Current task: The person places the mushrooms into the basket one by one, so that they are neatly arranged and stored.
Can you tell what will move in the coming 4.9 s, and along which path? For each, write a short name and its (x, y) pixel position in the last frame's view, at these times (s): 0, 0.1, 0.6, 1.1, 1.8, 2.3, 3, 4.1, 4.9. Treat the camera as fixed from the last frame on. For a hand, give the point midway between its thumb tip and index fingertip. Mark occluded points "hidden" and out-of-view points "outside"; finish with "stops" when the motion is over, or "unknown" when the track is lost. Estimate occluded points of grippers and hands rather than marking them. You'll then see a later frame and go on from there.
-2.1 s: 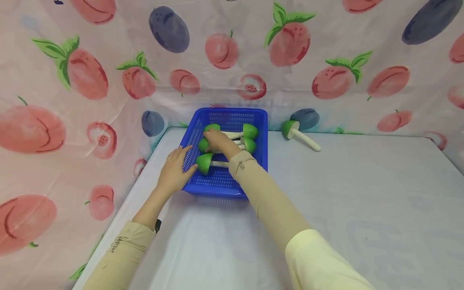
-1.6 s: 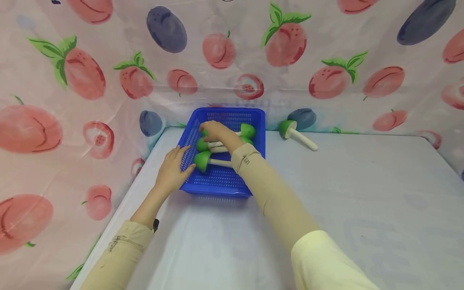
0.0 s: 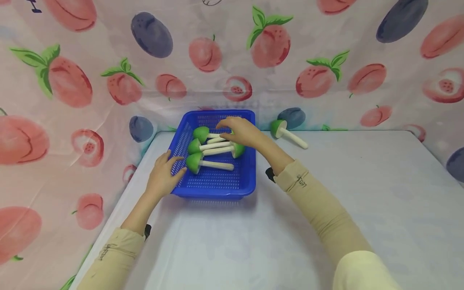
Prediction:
green-capped toy mushroom: (286, 133) (286, 133) (286, 133) (281, 129) (282, 133) (284, 138) (281, 144) (277, 136) (283, 142)
right hand: (219, 134) (225, 135) (251, 130) (272, 128) (279, 130) (274, 133) (268, 137) (274, 134) (285, 144)

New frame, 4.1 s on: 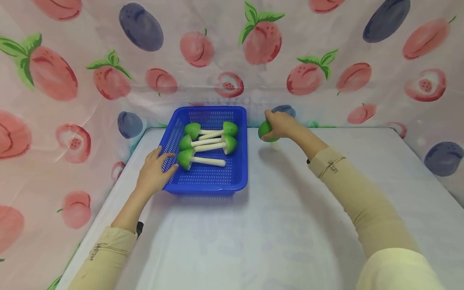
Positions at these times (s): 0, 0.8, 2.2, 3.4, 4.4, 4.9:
green-capped toy mushroom: (269, 133) (274, 138) (251, 139) (214, 162) (211, 169) (212, 170)
right hand: (266, 131) (276, 140) (256, 141) (219, 161) (219, 172) (217, 173)

